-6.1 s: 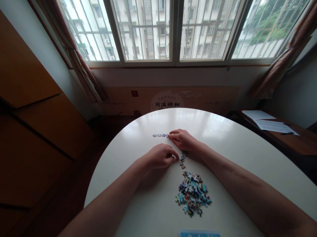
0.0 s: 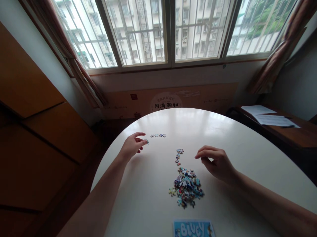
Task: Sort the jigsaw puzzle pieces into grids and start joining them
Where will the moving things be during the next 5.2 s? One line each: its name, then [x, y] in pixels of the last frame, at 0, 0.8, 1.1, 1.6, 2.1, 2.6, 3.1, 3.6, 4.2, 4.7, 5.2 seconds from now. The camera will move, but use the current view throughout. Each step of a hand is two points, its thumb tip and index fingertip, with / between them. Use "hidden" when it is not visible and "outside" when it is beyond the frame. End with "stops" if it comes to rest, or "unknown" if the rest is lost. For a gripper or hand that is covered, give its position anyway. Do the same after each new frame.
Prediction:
left hand: [149, 142]/[147, 137] [139, 144]/[140, 143] [142, 140]/[144, 141] [144, 136]/[146, 136] [147, 136]/[148, 137] [161, 154]/[152, 157] [172, 189]/[162, 181] [173, 192]/[162, 183] [181, 214]/[174, 198] [179, 200]/[169, 194] [154, 200]/[152, 191]
right hand: [204, 156]/[197, 161] [203, 157]/[197, 163] [203, 157]/[197, 162] [205, 155]/[199, 160] [203, 156]/[196, 161] [199, 174]/[190, 180] [194, 199]/[184, 203] [198, 205]/[182, 209] [200, 205]/[187, 213] [201, 205]/[189, 213] [198, 201]/[191, 208]

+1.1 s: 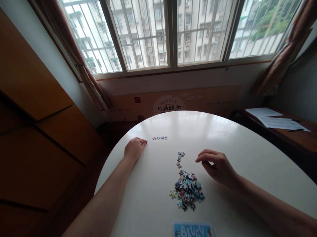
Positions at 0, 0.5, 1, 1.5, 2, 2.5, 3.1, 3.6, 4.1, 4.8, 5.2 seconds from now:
left hand: [144, 142]/[147, 143] [147, 138]/[148, 138] [149, 138]/[150, 139] [163, 156]/[154, 158] [173, 191]/[163, 182] [174, 193]/[164, 185] [181, 216]/[175, 199] [179, 202]/[170, 195] [155, 200]/[154, 192] [150, 153]/[145, 156] [149, 157]/[152, 158]
right hand: [204, 159]/[197, 164] [206, 158]/[199, 163] [204, 159]/[197, 164] [199, 177]/[190, 182] [194, 201]/[184, 204] [198, 207]/[182, 210] [200, 207]/[187, 215] [201, 207]/[189, 215] [198, 203]/[191, 210] [196, 188]/[192, 193] [198, 188]/[192, 192]

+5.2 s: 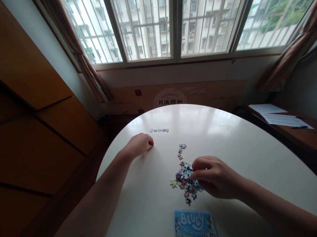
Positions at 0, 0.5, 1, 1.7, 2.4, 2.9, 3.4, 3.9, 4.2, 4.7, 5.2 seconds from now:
light blue puzzle piece: [149, 146] [150, 142] [148, 136] stops
reddish puzzle piece: [181, 158] [181, 158] [181, 158] [181, 158] [181, 157] [173, 157] hidden hidden hidden hidden [155, 151]
left hand: [150, 148]/[152, 149] [148, 140]/[148, 142] [148, 136]/[149, 135] [149, 135]/[149, 135] [175, 155]/[181, 157] [170, 153]/[174, 157] [169, 157]/[170, 157] [163, 154]/[168, 156] [163, 153]/[167, 155] [161, 154]/[164, 156] [148, 148]/[151, 147]
right hand: [199, 177]/[193, 181] [199, 175]/[193, 180] [199, 173]/[192, 178] [198, 170]/[192, 174] [199, 156]/[189, 156] [187, 158]/[180, 148] [188, 157]/[182, 144] [197, 148]/[190, 138] [196, 153]/[189, 154] [200, 152]/[189, 142] [199, 152]/[191, 150]

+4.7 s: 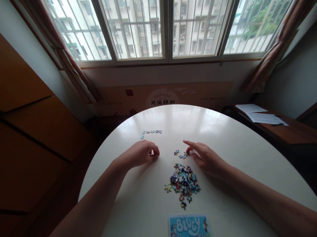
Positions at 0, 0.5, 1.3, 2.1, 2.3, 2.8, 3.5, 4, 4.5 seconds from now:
reddish puzzle piece: hidden [148, 155] [141, 144] [142, 142] stops
multicolored puzzle piece: hidden hidden hidden hidden hidden hidden hidden [188, 155] [184, 160]
left hand: [154, 158]/[157, 160] [140, 152]/[144, 151] [140, 144]/[140, 143] [140, 142]/[140, 143] [140, 142]/[140, 143] [140, 142]/[140, 142] [171, 161]/[175, 162] [168, 155]/[169, 157] [186, 163]/[183, 157]
right hand: [194, 153]/[183, 144] [193, 154]/[185, 152] [193, 156]/[184, 153] [192, 156]/[185, 154] [192, 156]/[185, 155] [192, 155]/[185, 155] [185, 171]/[183, 168] [189, 157]/[188, 157] [185, 162]/[187, 158]

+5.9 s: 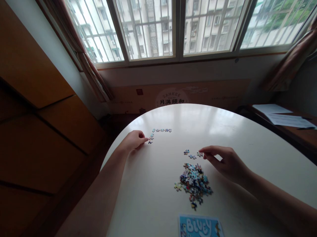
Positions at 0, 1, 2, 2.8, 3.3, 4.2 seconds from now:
dark puzzle piece: hidden hidden hidden [188, 173] [170, 155] [148, 147]
left hand: [150, 141]/[145, 142] [175, 157]/[173, 156] [182, 172]/[184, 172] [183, 174]/[191, 177] [168, 159]/[168, 157] [149, 148]/[142, 146]
right hand: [206, 155]/[200, 154] [202, 176]/[196, 173] [201, 165]/[198, 166] [209, 177]/[207, 179] [207, 170]/[206, 174] [206, 170]/[204, 173]

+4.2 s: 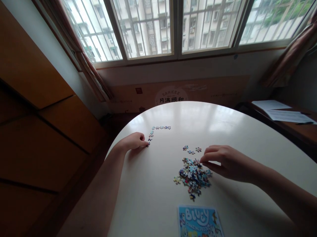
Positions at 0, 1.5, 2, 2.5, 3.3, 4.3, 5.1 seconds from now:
sky blue puzzle piece: hidden [209, 167] [199, 152] [195, 159] [185, 146] [159, 136] [155, 133]
left hand: [149, 145]/[142, 143] [140, 118]/[137, 125] [178, 142]/[175, 145] [192, 162]/[198, 163] [185, 147]/[180, 144] [137, 123]/[138, 127] [139, 125]/[140, 128]
right hand: [204, 164]/[201, 167] [212, 168]/[211, 168] [202, 156]/[194, 148] [196, 164]/[189, 148] [185, 156]/[184, 153] [162, 136]/[163, 138] [158, 134]/[158, 136]

